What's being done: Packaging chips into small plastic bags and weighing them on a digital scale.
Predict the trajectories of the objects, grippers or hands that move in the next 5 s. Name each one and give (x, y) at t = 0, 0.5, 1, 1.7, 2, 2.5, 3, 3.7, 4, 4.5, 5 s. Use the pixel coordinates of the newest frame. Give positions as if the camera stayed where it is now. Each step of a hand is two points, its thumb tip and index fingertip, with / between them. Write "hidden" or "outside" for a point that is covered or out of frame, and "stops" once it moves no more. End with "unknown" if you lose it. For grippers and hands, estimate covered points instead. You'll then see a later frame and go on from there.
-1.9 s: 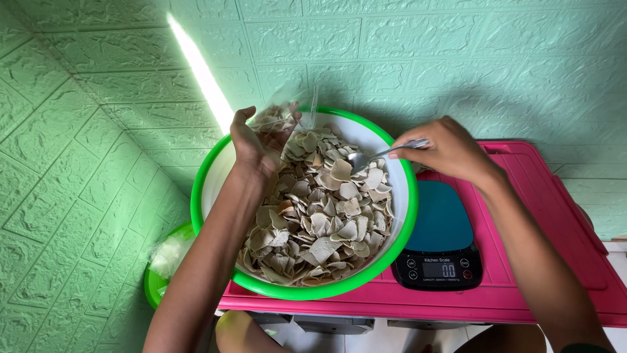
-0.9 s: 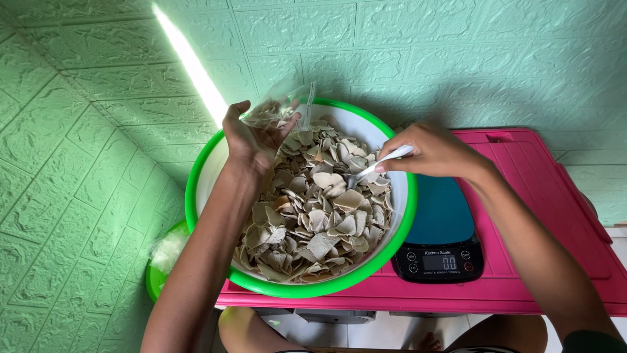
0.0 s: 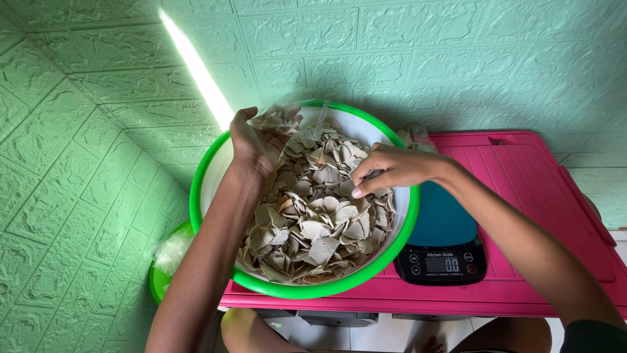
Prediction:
metal spoon: (351, 198) (349, 187) (356, 114) (319, 100) (363, 82) (373, 138) (373, 163) (376, 159) (364, 172) (363, 176) (353, 183)
small clear plastic bag of chips: (285, 123) (278, 123) (275, 122) (292, 122) (263, 103) (267, 103) (273, 108) (279, 111) stops
left hand: (256, 102)/(282, 104) (240, 106)/(274, 103) (243, 111)/(272, 108) (263, 107)/(280, 114) (229, 107)/(251, 99) (238, 105)/(254, 97) (241, 109)/(261, 101) (245, 112)/(270, 104) (246, 109)/(272, 101) (248, 109)/(272, 106) (247, 108)/(269, 107)
right hand: (355, 198)/(373, 200) (361, 177)/(379, 184) (379, 106)/(390, 123) (331, 102)/(335, 103) (378, 88)/(384, 98) (389, 134)/(386, 133) (389, 161)/(384, 162) (382, 159)/(401, 162) (366, 167)/(386, 171) (370, 170)/(395, 176) (364, 173)/(382, 181)

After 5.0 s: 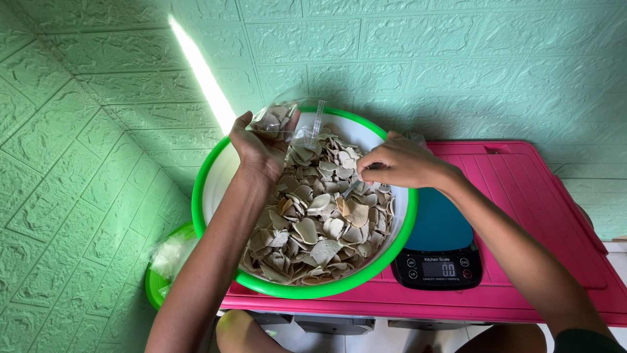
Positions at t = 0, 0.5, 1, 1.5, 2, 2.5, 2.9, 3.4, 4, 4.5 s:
metal spoon: (352, 187) (334, 193) (350, 171) (368, 115) (331, 111) (367, 98) (345, 110) (343, 97) (347, 129) (356, 165)
small clear plastic bag of chips: (283, 120) (284, 119) (282, 122) (288, 132) (309, 134) (262, 104) (279, 110) (294, 114) (261, 112) (273, 118)
left hand: (250, 112)/(272, 112) (251, 112)/(274, 109) (250, 118)/(267, 117) (257, 121)/(272, 123) (286, 111)/(302, 122) (223, 112)/(254, 95) (241, 115)/(268, 99) (276, 116)/(301, 123) (239, 97)/(252, 112) (246, 108)/(258, 122)
right hand: (362, 177)/(380, 186) (342, 188)/(345, 198) (362, 164)/(363, 179) (379, 112)/(384, 130) (347, 108)/(345, 111) (385, 98)/(382, 99) (363, 104)/(359, 108) (363, 95)/(357, 96) (367, 127)/(358, 128) (380, 155)/(369, 157)

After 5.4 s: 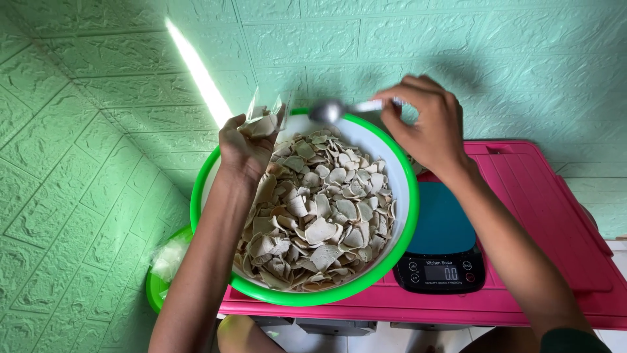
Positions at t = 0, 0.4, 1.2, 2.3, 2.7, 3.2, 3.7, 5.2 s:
metal spoon: (357, 108) (370, 151) (345, 198) (334, 114) (354, 98) (381, 188) (358, 191) (342, 177)
small clear plastic bag of chips: (264, 120) (277, 130) (285, 131) (289, 131) (277, 127) stops
left hand: (247, 110)/(252, 123) (255, 112)/(256, 122) (265, 103)/(266, 119) (263, 117)/(273, 125) (252, 121)/(261, 132) stops
right hand: (383, 104)/(374, 104) (387, 145)/(382, 148) (351, 190)/(341, 201) (356, 114)/(344, 111) (368, 101)/(362, 98) (380, 183)/(384, 180) (357, 188)/(358, 184) (346, 171)/(343, 170)

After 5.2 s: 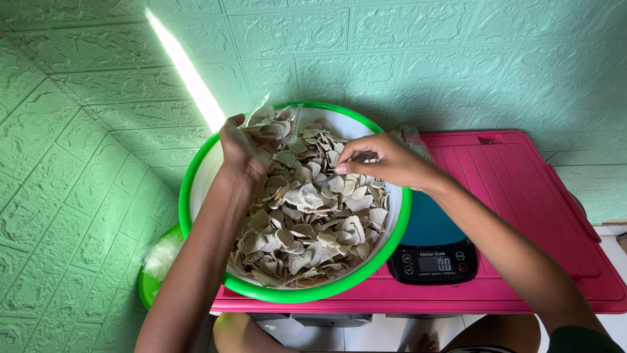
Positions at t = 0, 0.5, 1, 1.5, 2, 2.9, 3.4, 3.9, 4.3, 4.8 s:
metal spoon: (333, 175) (338, 110) (347, 103) (359, 175) (344, 189) (350, 111) (361, 84) (354, 183) stops
small clear plastic bag of chips: (270, 125) (278, 128) (272, 126) (281, 126) (280, 126) (284, 129) (282, 118) (290, 121) (291, 93) (344, 108)
left hand: (241, 116)/(253, 128) (252, 120)/(260, 130) (257, 102)/(267, 119) (258, 104)/(281, 116) (257, 109)/(285, 117) (267, 117)/(284, 125) (257, 115)/(263, 121) (263, 106)/(274, 121) (247, 97)/(278, 106) (330, 126)/(329, 99)
right hand: (338, 168)/(334, 167) (348, 103)/(347, 103) (357, 98)/(356, 94) (359, 173)/(361, 169) (347, 185)/(346, 180) (357, 106)/(367, 103) (369, 87)/(373, 83) (319, 149)/(311, 127) (326, 81)/(320, 75) (362, 63)/(363, 64)

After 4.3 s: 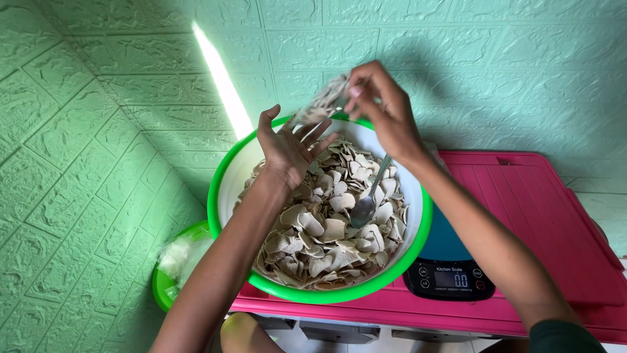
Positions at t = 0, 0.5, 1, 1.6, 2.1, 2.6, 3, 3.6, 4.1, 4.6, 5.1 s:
metal spoon: (373, 190) (373, 190) (373, 190) (373, 190) (373, 190) (373, 190) (373, 190) (373, 190) (373, 190) (373, 196) (376, 176)
small clear plastic bag of chips: (321, 104) (368, 121) (358, 123) (360, 140) (352, 136) (355, 134) (365, 133) (373, 122) (356, 111) (342, 124) (327, 151)
left hand: (279, 106)/(304, 116) (355, 136)/(354, 112) (359, 128)/(349, 119) (355, 140)/(354, 152) (340, 131)/(343, 150) (344, 136)/(348, 152) (352, 130)/(356, 147) (390, 147)/(371, 118) (363, 127)/(350, 115) (351, 141)/(340, 131) (334, 163)/(322, 153)
right hand: (355, 94)/(350, 88) (389, 80)/(389, 80) (387, 106)/(372, 90) (359, 129)/(368, 103) (361, 136)/(359, 98) (358, 141)/(362, 98) (367, 133)/(371, 96) (393, 99)/(379, 89) (407, 109)/(385, 107) (391, 174)/(390, 169) (397, 125)/(393, 145)

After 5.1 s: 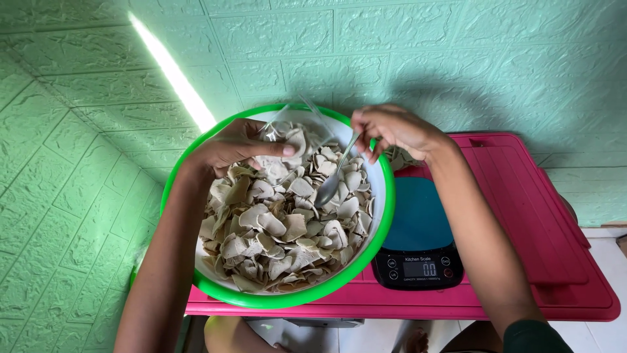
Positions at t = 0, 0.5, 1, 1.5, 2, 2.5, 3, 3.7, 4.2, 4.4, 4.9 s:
metal spoon: (339, 167) (352, 128) (362, 119) (368, 111) (381, 109) (331, 160) (327, 184) stops
small clear plastic bag of chips: (286, 144) (289, 157) (303, 162) (306, 156) (302, 156) (271, 85) (338, 108) (438, 207) (425, 215) stops
left hand: (292, 156)/(283, 145) (289, 169)/(291, 163) (295, 172)/(303, 146) (298, 169)/(311, 141) (296, 164)/(312, 137) (290, 114)/(271, 80) (348, 146)/(320, 75) (344, 157)/(341, 99) (341, 150)/(341, 100) (340, 149)/(340, 101) (341, 145)/(341, 99)
right hand: (357, 112)/(357, 133) (401, 66)/(389, 100) (401, 69)/(396, 97) (415, 60)/(409, 91) (423, 53)/(420, 88) (338, 120)/(337, 117) (368, 89)/(365, 86) (434, 178)/(429, 174) (423, 189)/(426, 191) (430, 184)/(429, 182) (440, 180)/(439, 183)

